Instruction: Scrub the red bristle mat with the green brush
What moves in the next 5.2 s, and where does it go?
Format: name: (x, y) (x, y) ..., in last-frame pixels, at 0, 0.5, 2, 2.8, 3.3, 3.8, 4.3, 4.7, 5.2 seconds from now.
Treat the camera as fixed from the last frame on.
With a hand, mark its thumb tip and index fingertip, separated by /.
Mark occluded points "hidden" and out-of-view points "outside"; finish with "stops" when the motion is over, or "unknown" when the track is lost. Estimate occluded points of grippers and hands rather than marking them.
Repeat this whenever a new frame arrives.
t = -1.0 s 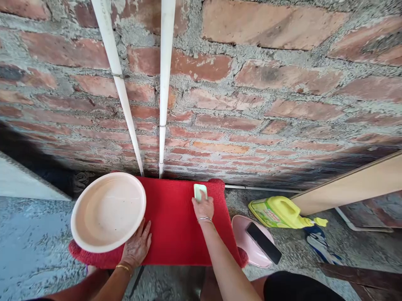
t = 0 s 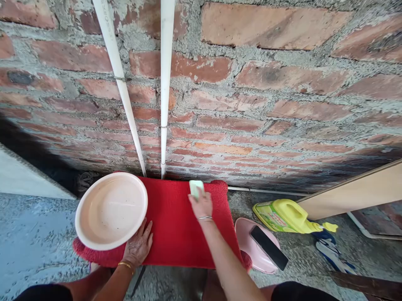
light green scrub brush: (197, 190) (194, 197) (170, 202) (232, 216) (164, 218) (226, 225) (167, 230) (192, 231) (224, 239)
right hand: (190, 195)/(196, 187) (190, 204)/(194, 195) (165, 210)/(169, 199) (222, 217)/(231, 213) (160, 229)/(163, 215) (220, 230)/(226, 222) (162, 242)/(166, 227) (187, 239)/(190, 227) (215, 243)/(225, 235)

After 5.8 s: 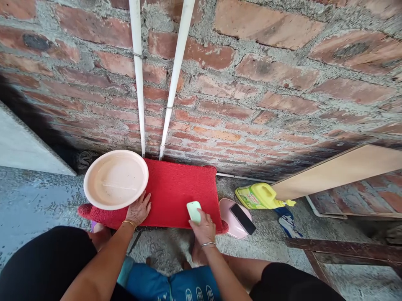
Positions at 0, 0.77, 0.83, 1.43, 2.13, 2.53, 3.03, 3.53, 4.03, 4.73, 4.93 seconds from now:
light green scrub brush: (195, 212) (182, 209) (181, 209) (170, 206) (174, 197) (159, 182) (177, 177) (179, 175) (180, 172) (179, 187) (155, 189)
left hand: (148, 202)/(150, 194) (149, 202)/(150, 194) (149, 202)/(150, 194) (149, 200)/(150, 191) (182, 204)/(170, 189) (165, 188)/(158, 178) (178, 183)/(173, 172) (181, 181)/(175, 170) (183, 179)/(177, 169) (181, 195)/(176, 183) (163, 195)/(156, 185)

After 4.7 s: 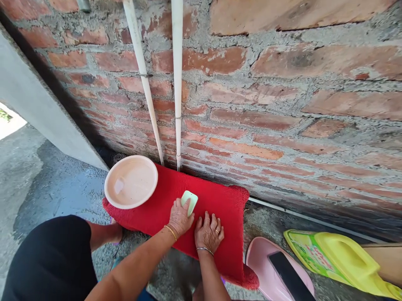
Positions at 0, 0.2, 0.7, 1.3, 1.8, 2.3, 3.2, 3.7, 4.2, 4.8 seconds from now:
light green scrub brush: (188, 203) (162, 199) (159, 210) (146, 217) (150, 222) (151, 213) (180, 218) (182, 214) (184, 210) (210, 213)
left hand: (189, 213)/(186, 198) (169, 207)/(164, 195) (164, 219)/(160, 206) (152, 226)/(148, 212) (154, 234)/(152, 219) (156, 222)/(153, 209) (181, 223)/(180, 210) unknown
right hand: (201, 218)/(206, 212) (201, 217)/(206, 213) (201, 218)/(205, 212) (201, 218)/(206, 212) (200, 218)/(205, 212) (200, 218)/(205, 212) (200, 221)/(204, 213) (193, 223)/(198, 219) unknown

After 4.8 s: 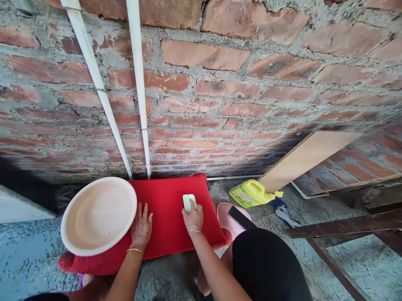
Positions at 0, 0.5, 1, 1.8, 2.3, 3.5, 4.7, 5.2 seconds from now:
light green scrub brush: (190, 204) (195, 200) (196, 201) (192, 214) (189, 214) (164, 191) (187, 184) (204, 187)
right hand: (181, 209)/(185, 199) (187, 204)/(192, 197) (191, 207)/(195, 198) (191, 220)/(193, 210) (189, 221)/(191, 211) (162, 197)/(165, 189) (180, 191)/(185, 184) (196, 190)/(202, 186)

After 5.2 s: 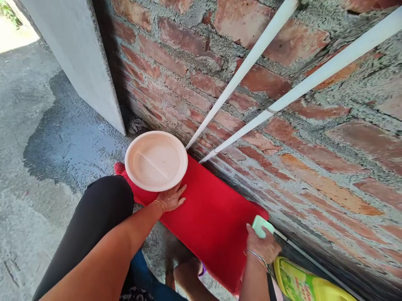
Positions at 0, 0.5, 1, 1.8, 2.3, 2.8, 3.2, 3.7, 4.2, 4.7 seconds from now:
light green scrub brush: (263, 228) (208, 193) (219, 204) (206, 202) (241, 230) (197, 202) (238, 236) (196, 212) (211, 232) (218, 250)
right hand: (248, 220)/(259, 223) (200, 194)/(206, 189) (211, 205)/(218, 202) (199, 203)/(206, 199) (230, 224)/(240, 227) (188, 203)/(195, 199) (226, 231)/(237, 235) (187, 214)/(195, 210) (199, 231)/(211, 232) (204, 246)/(215, 248)

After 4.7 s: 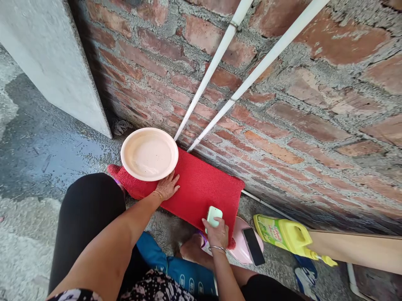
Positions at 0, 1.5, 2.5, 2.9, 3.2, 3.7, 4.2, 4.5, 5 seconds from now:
light green scrub brush: (214, 217) (173, 181) (194, 195) (221, 212) (188, 204) (206, 188) (197, 169) (215, 177) (197, 158)
left hand: (178, 186)/(178, 175) (160, 185)/(168, 176) (173, 187)/(175, 176) stops
right hand: (203, 217)/(212, 217) (167, 183)/(172, 183) (187, 197)/(193, 197) (205, 209)/(211, 213) (183, 209)/(188, 209) (198, 187)/(203, 189) (191, 171)/(196, 171) (207, 175)/(213, 177) (191, 162)/(196, 160)

